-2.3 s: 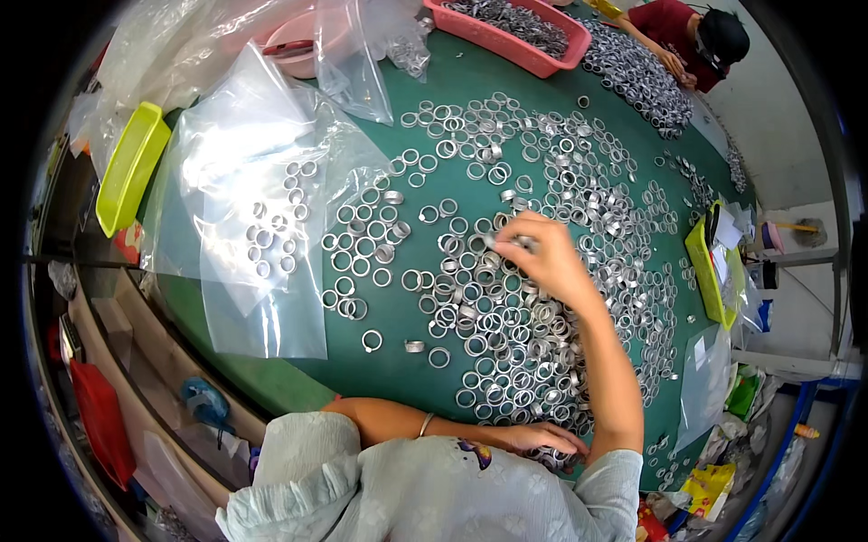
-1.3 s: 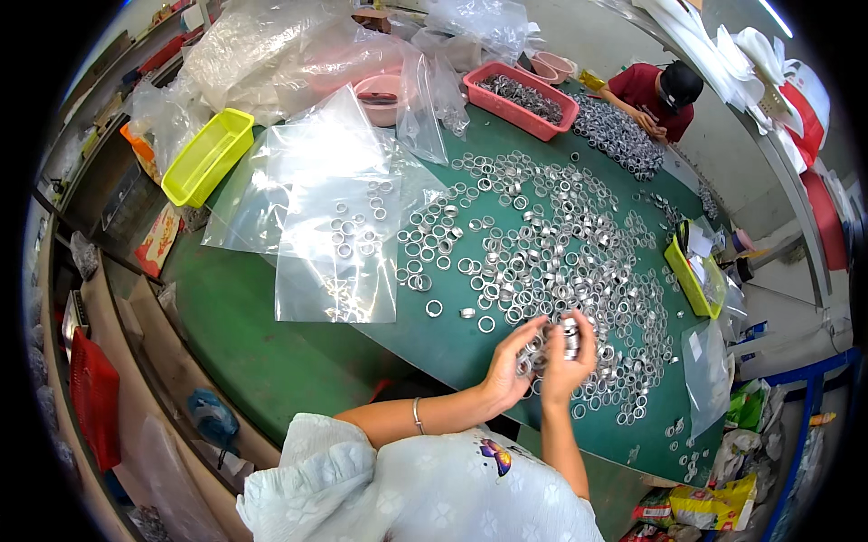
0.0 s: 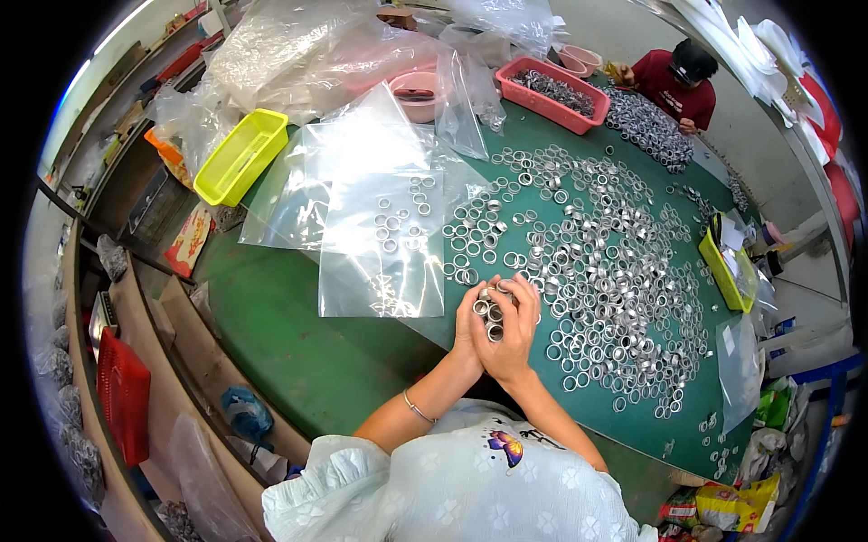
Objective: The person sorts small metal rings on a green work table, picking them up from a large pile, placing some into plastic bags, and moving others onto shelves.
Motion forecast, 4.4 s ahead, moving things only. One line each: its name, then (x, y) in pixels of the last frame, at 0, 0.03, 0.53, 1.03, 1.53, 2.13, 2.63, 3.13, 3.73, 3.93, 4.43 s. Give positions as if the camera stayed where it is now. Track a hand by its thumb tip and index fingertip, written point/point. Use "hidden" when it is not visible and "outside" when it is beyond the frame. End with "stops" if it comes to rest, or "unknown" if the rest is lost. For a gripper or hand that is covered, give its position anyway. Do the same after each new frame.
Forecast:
large handful of metal rings: (491, 312) (490, 311) (471, 301) (363, 355) (367, 357) (371, 359) (378, 349) (397, 326) (378, 294) (366, 227) (400, 193)
clear plastic bag: (384, 228) (384, 228) (384, 228) (383, 228) (379, 230) (378, 230) (380, 225) (382, 220) (390, 210) (401, 203) (388, 197)
left hand: (482, 283)/(500, 278) (482, 281)/(499, 277) (461, 277)/(472, 271) (345, 333)/(349, 322) (345, 334)/(351, 324) (350, 334)/(354, 323) (356, 320)/(362, 308) (378, 297)/(391, 284) (369, 266)/(384, 259) (355, 209)/(365, 203) (349, 207)/(351, 199)
right hand: (476, 313)/(492, 290) (477, 313)/(495, 289) (522, 302)/(534, 281) (417, 315)/(412, 295) (440, 306)/(433, 298) (441, 292)/(446, 291) (442, 277)/(454, 280) (442, 272)/(446, 273) (437, 293)/(441, 287) (438, 295)/(444, 291) (497, 360)/(503, 340)

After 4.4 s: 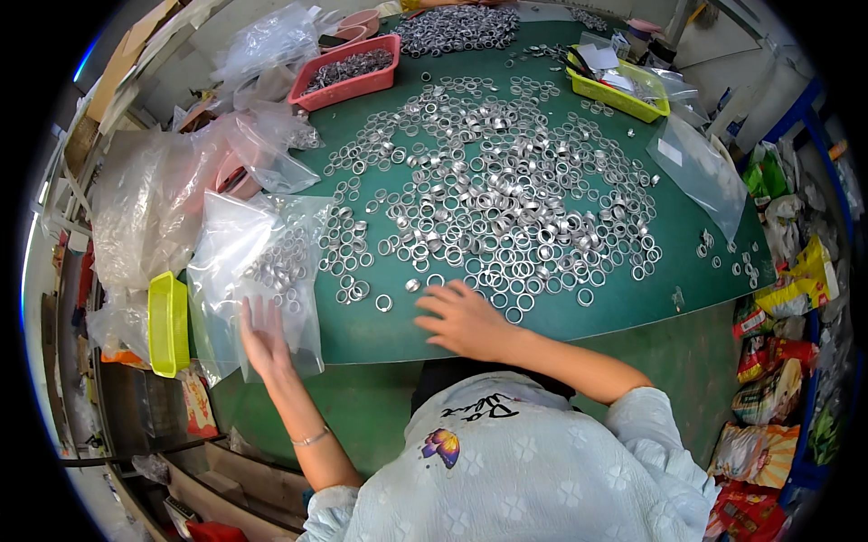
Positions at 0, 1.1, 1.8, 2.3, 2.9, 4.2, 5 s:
small bunch of metal rings: hidden hidden (502, 295) (481, 297) (452, 328) (454, 316) hidden
left hand: (241, 310)/(245, 299) (426, 266)/(409, 238) (494, 284)/(512, 268) (506, 304)/(499, 263) (456, 302)/(462, 319) (470, 309)/(472, 289) (458, 307)/(469, 296)
right hand: (434, 341)/(424, 322) (544, 223)/(549, 210) (537, 220)/(537, 211) (510, 286)/(506, 274) (497, 258)/(492, 238) (498, 244)/(495, 247) (462, 250)/(461, 245)

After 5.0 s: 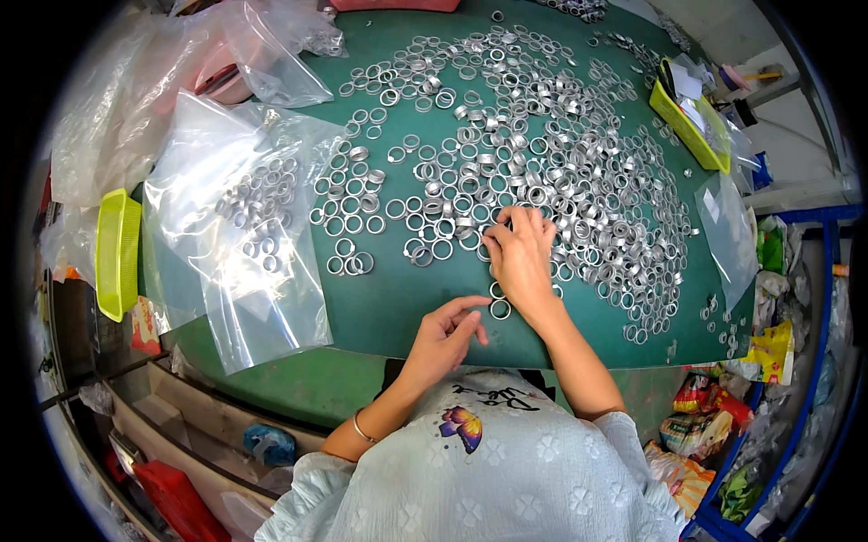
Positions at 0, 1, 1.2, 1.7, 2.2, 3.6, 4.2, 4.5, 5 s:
small bunch of metal rings: hidden (470, 295) (465, 296) (436, 337) hidden hidden (465, 334) (462, 337) (476, 342)
left hand: (475, 315)/(489, 302) (472, 304)/(479, 275) (467, 304)/(474, 281) (447, 305)/(457, 292) (446, 326)/(457, 298) (454, 316)/(464, 299) (475, 342)/(477, 315) (474, 347)/(473, 316) (488, 348)/(483, 324)
right hand: (492, 243)/(493, 238) (499, 219)/(504, 193) (454, 235)/(445, 202) (519, 252)/(528, 239) (498, 252)/(489, 233) (473, 281)/(477, 252) (505, 273)/(512, 256) (524, 273)/(531, 266) (523, 245)/(524, 228)

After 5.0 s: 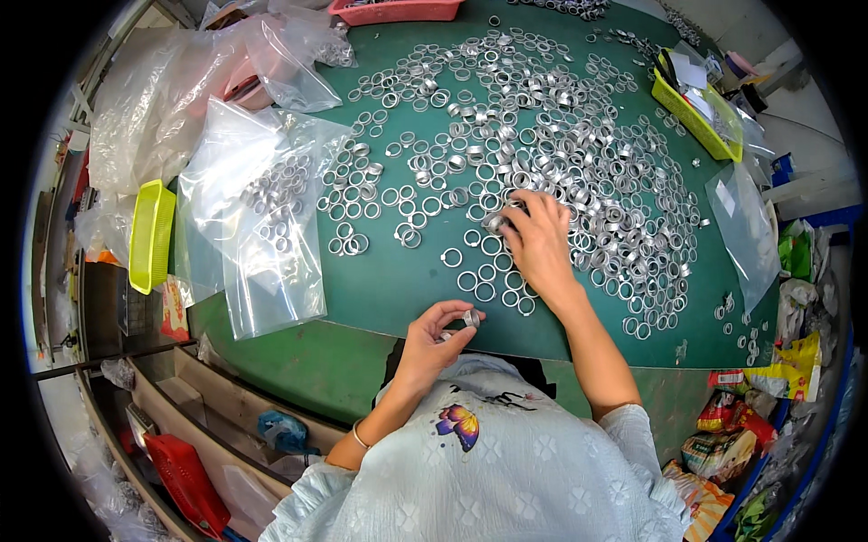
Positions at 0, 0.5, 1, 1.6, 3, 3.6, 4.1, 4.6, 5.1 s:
small bunch of metal rings: (461, 324) (462, 317) (452, 307) (460, 310) (443, 312) outside hidden hidden hidden
left hand: (472, 330)/(469, 307) (471, 325)/(471, 300) (458, 316)/(456, 293) (461, 316)/(462, 294) (448, 319)/(442, 295) outside unknown
right hand: (511, 230)/(510, 213) (541, 250)/(543, 244) (564, 272)/(570, 265) (587, 293)/(599, 285) (489, 261)/(500, 219) (437, 313)/(438, 286) (387, 336)/(380, 321) (446, 315)/(440, 307) (644, 311)/(655, 295)

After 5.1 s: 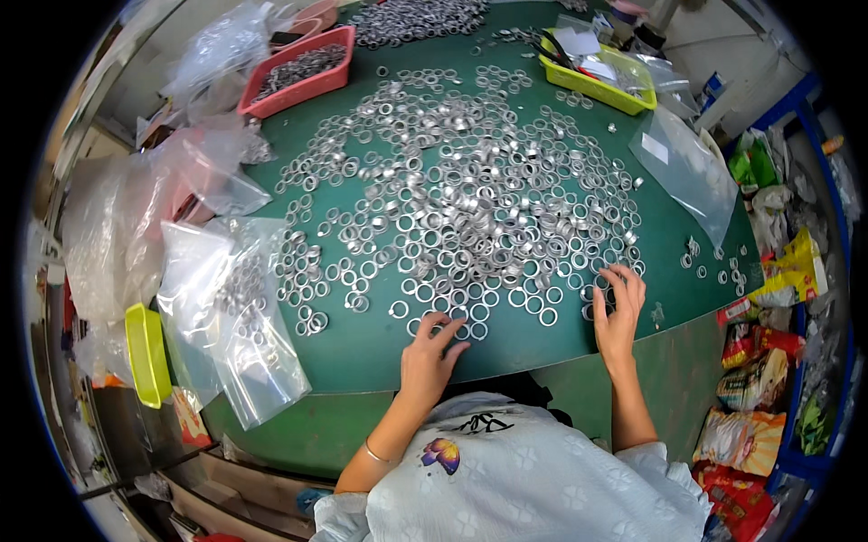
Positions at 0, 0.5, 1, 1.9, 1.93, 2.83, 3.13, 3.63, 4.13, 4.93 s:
small bunch of metal rings: hidden hidden hidden (470, 318) (470, 318) (500, 325) (492, 327) (487, 326) (494, 340) (499, 347)
left hand: (462, 346)/(462, 323) (388, 302)/(393, 287) (463, 230)/(479, 215) (480, 271)/(488, 254) (485, 271)/(497, 261) (510, 291)/(524, 302) (501, 295)/(515, 286) (496, 299)/(505, 284) (505, 309)/(518, 321) (513, 314)/(528, 317)
right hand: (599, 292)/(605, 273) (489, 249)/(504, 206) (448, 340)/(432, 307) (539, 221)/(540, 221) (534, 243)/(535, 241) (544, 241)/(550, 209) (529, 308)/(527, 261) (563, 277)/(561, 265) (578, 252)/(572, 241) (588, 247)/(589, 244)

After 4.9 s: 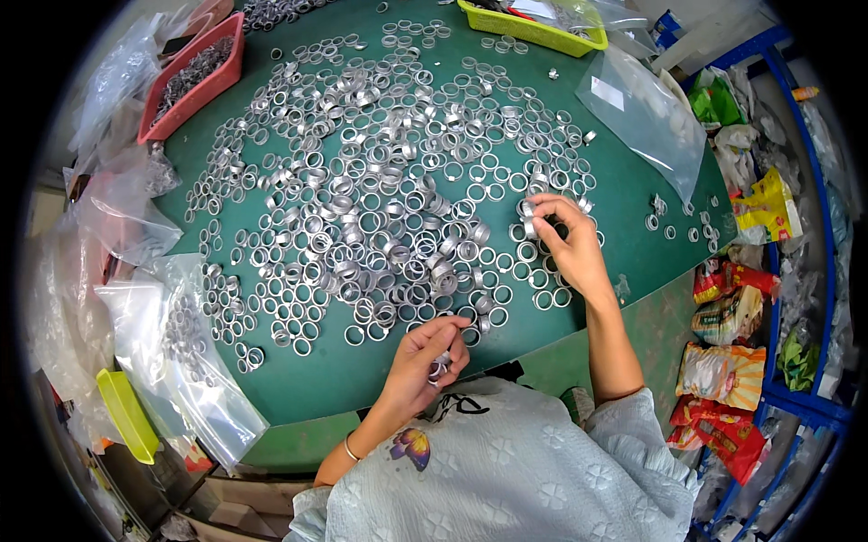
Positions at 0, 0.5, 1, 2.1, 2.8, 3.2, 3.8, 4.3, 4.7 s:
small bunch of metal rings: (439, 366) (439, 368) (436, 367) (447, 350) (440, 346) (432, 348) stops
silver metal ring: hidden hidden hidden (531, 250) (524, 275) hidden hidden hidden hidden
left hand: (450, 327)/(469, 324) (448, 329)/(466, 326) (447, 329)/(463, 326) (470, 344)/(474, 348) (466, 339)/(467, 342) (459, 339)/(462, 342) stops
right hand: (533, 227)/(534, 222) (537, 219)/(533, 204) (533, 233)/(525, 226) (536, 263)/(536, 251) (533, 283)/(532, 275) (524, 272)/(523, 254) (520, 270)/(524, 262) (548, 258)/(544, 254) (546, 262)/(545, 257)

